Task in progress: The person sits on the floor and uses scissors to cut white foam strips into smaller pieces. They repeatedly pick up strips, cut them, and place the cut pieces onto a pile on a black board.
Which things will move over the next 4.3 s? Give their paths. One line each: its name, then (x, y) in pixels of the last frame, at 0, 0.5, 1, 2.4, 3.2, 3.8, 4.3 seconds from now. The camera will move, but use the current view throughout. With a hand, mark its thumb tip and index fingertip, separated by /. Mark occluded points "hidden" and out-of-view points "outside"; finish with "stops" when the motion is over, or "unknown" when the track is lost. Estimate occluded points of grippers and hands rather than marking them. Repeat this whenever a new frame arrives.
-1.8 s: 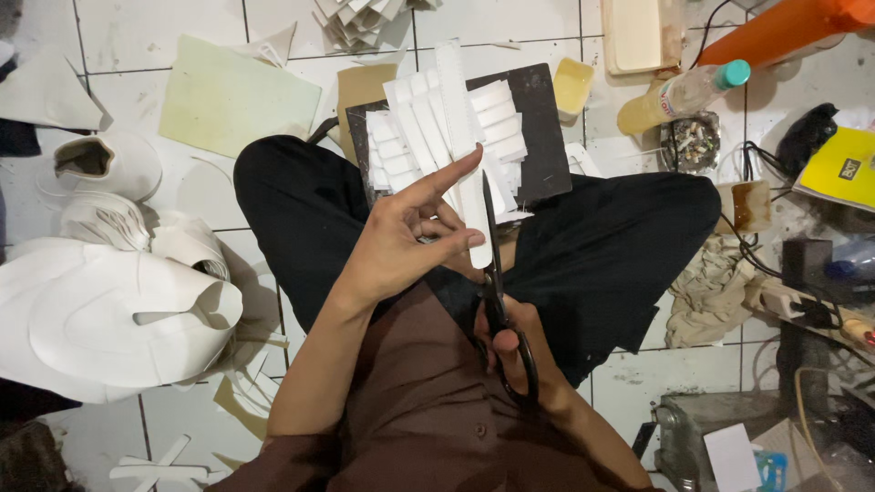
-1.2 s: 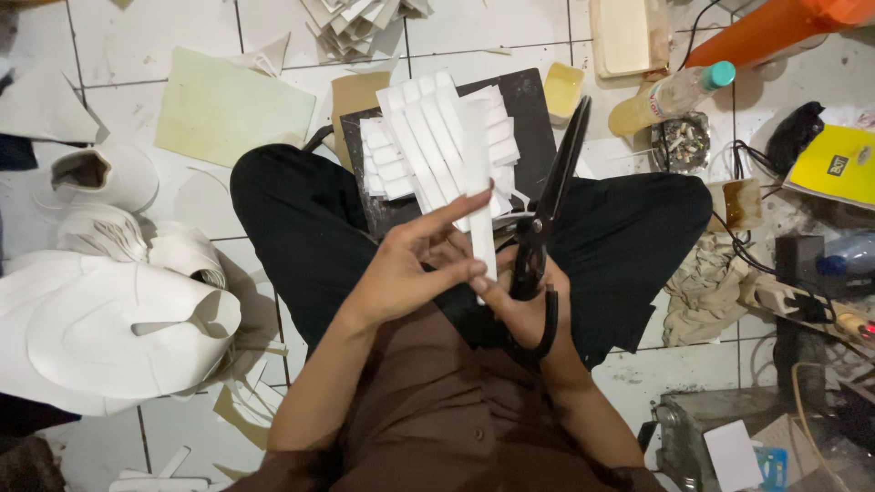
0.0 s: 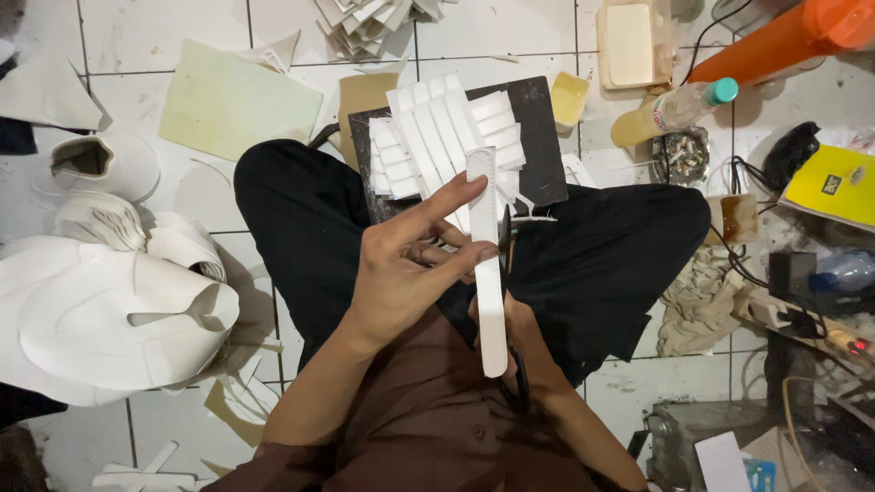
white foam strip: (487, 262) (487, 266) (488, 283) (486, 292) (504, 242) (472, 251) (456, 254)
left hand: (492, 249)/(479, 178) (491, 252)/(480, 181) (486, 247)/(477, 178) (493, 237)/(488, 249) (504, 243)/(503, 247) (497, 250)/(498, 252) (483, 261)/(483, 259)
right hand: (486, 355)/(478, 316) (484, 358)/(486, 327) (478, 328)/(482, 328) (529, 370)/(483, 331) (527, 368)/(478, 314) (475, 350)/(487, 333) (526, 376)/(490, 344)

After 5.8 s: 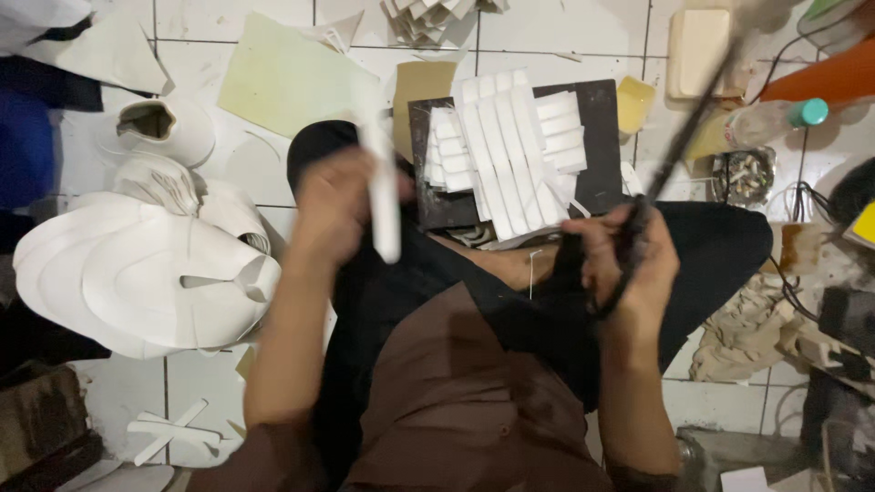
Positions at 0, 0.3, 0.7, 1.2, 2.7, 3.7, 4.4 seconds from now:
black scissors: (645, 205) (663, 222) (664, 229) (625, 216) (592, 330) (839, 371) (813, 208)
white foam strip: (379, 171) (270, 81) (290, 89) (307, 88) stops
white foam sheet of joined strips: hidden hidden hidden hidden (498, 283) (777, 314) (661, 237)
U-shaped tan scrap: hidden hidden hidden hidden (555, 359) (572, 330) outside
left hand: (381, 159)/(387, 159) (275, 79)/(264, 81) (293, 93)/(279, 94) (483, 197)/(487, 199) (556, 259)/(564, 259) (546, 322)/(551, 324) (591, 287)/(557, 215)
right hand: (584, 220)/(605, 217) (609, 238)/(621, 240) (611, 252)/(627, 254) (581, 234)/(613, 229) (599, 389)/(586, 347) (810, 314)/outside (670, 229)/(689, 225)

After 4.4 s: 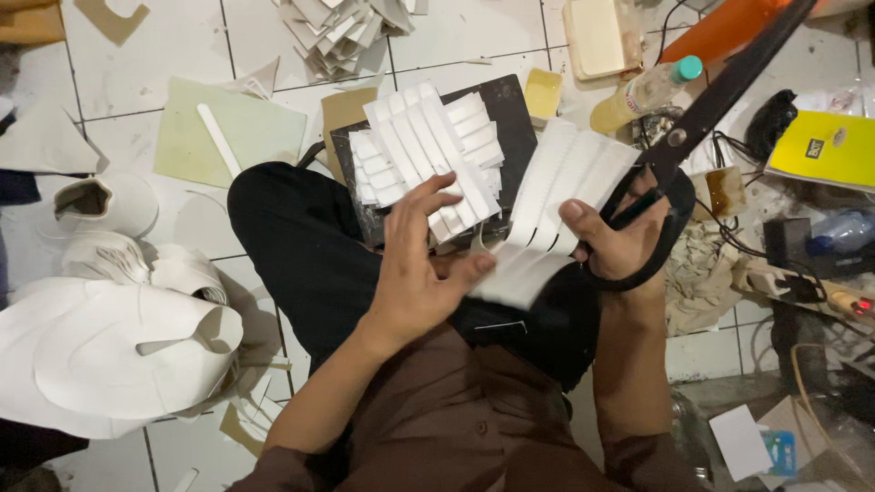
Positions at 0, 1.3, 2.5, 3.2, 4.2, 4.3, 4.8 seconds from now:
black scissors: (673, 150) (533, 277) (496, 289) stops
white foam sheet of joined strips: (561, 205) (431, 109) (473, 130) (477, 131) (474, 139) (478, 148) (479, 149)
left hand: (498, 263)/(457, 205) (435, 201)/(417, 155) (470, 227)/(456, 166) (474, 235)/(460, 162) (461, 226)/(443, 160) (465, 236)/(453, 171) (466, 239)/(451, 173)
right hand: (564, 197)/(583, 189) (534, 337)/(504, 281) (504, 358)/(483, 314) (514, 365)/(485, 335) (510, 360)/(484, 337) (494, 344)/(488, 334) (509, 357)/(487, 340)

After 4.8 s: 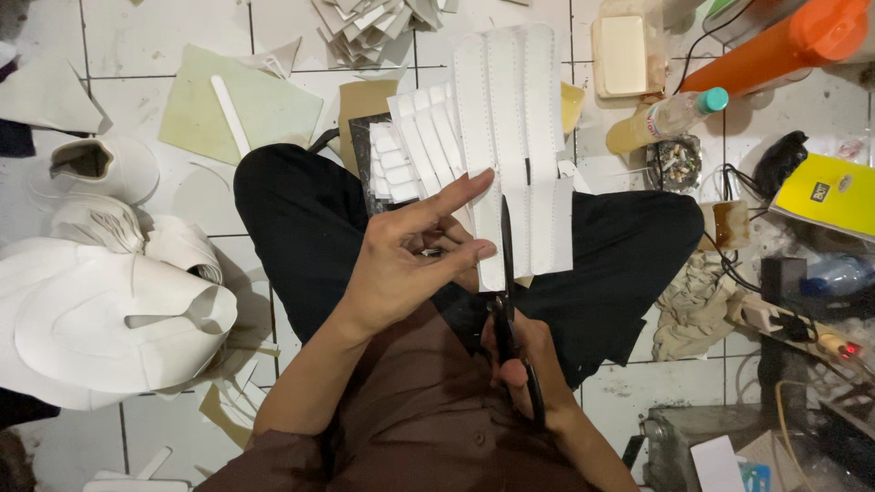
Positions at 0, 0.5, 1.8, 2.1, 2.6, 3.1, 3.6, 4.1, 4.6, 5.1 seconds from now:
black scissors: (507, 303) (510, 300) (517, 292) (517, 292) (512, 301) (518, 298) (530, 295) (542, 286) (519, 293) (534, 289)
white foam sheet of joined strips: (517, 161) (524, 167) (543, 196) (543, 197) (541, 224) (551, 230) (572, 244) (580, 240) stops
white foam strip: hidden hidden (496, 251) (497, 251) (493, 281) (500, 279) (513, 292) (518, 299) (470, 310) (506, 263)
left hand: (491, 250)/(485, 182) (495, 257)/(491, 186) (496, 262)/(488, 196) (498, 267)/(489, 200) (493, 254)/(486, 192) (503, 262)/(495, 183) (517, 279)/(516, 204) (525, 299)/(535, 224) (507, 257)/(496, 266) (523, 252)/(517, 266)
right hand: (523, 375)/(493, 352) (519, 368)/(498, 356) (512, 342)/(471, 300) (521, 362)/(463, 264) (531, 372)/(481, 331) (517, 362)/(466, 299) (531, 358)/(491, 326) (553, 363)/(467, 269) (537, 361)/(501, 331) (551, 371)/(499, 328)

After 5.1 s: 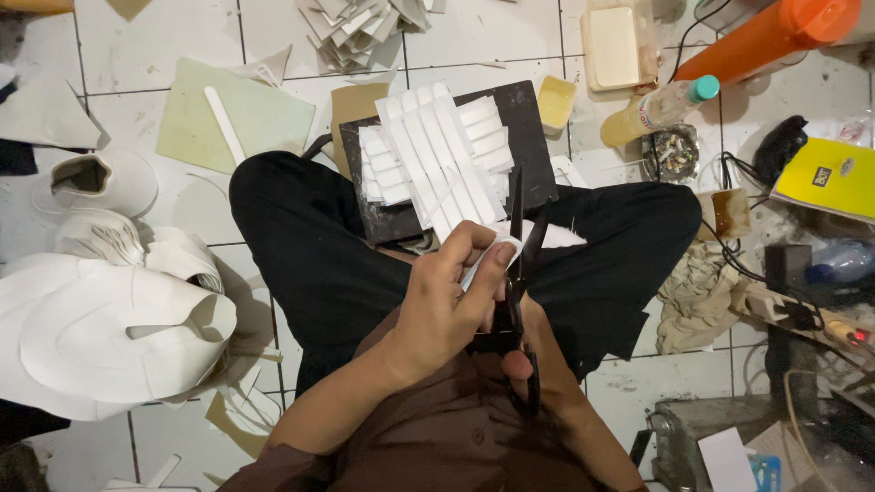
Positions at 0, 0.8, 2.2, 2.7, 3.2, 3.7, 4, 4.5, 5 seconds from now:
black scissors: (517, 287) (507, 301) (507, 285) (488, 286) (480, 281) (486, 279) (486, 289) stops
white foam strip: (489, 262) (462, 262) (423, 177) (389, 186) (379, 177) (397, 164) (412, 151) (429, 153) (430, 154)
left hand: (505, 250)/(502, 265) (487, 264)/(490, 270) (475, 239)/(451, 179) (463, 229)/(450, 205) (462, 228)/(443, 193) (470, 234)/(459, 192) (464, 234)/(460, 177) (470, 238)/(464, 165) (471, 244)/(471, 170)
right hand: (531, 369)/(487, 327) (547, 381)/(500, 344) (538, 334)/(482, 335) (499, 353)/(470, 327) (497, 349)/(461, 324) (524, 349)/(468, 322) (489, 319)/(464, 326) (521, 354)/(470, 329) (523, 357)/(466, 327)

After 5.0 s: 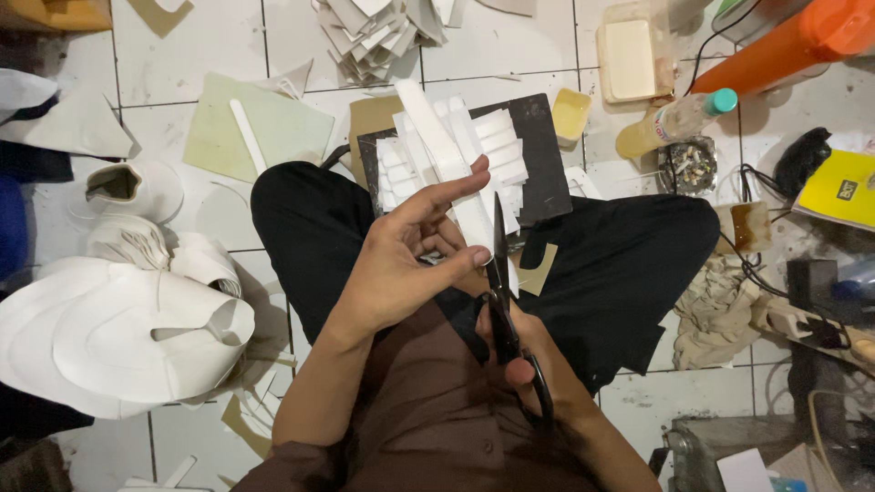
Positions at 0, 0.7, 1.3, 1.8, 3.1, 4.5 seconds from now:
black scissors: (502, 301) (496, 311) (494, 309) (493, 314) (530, 297) (509, 303)
white foam strip: (446, 167) (443, 159) (444, 166) (455, 187) (466, 216) (481, 275)
left hand: (484, 254)/(485, 183) (470, 241)/(468, 168) (469, 250)/(467, 174) (468, 240)/(456, 163) (477, 269)/(464, 175) (476, 265)/(469, 205)
right hand: (534, 367)/(478, 336) (528, 374)/(490, 350) (508, 374)/(492, 363) (519, 379)/(489, 359) (534, 353)/(500, 317) (487, 333)/(480, 299)

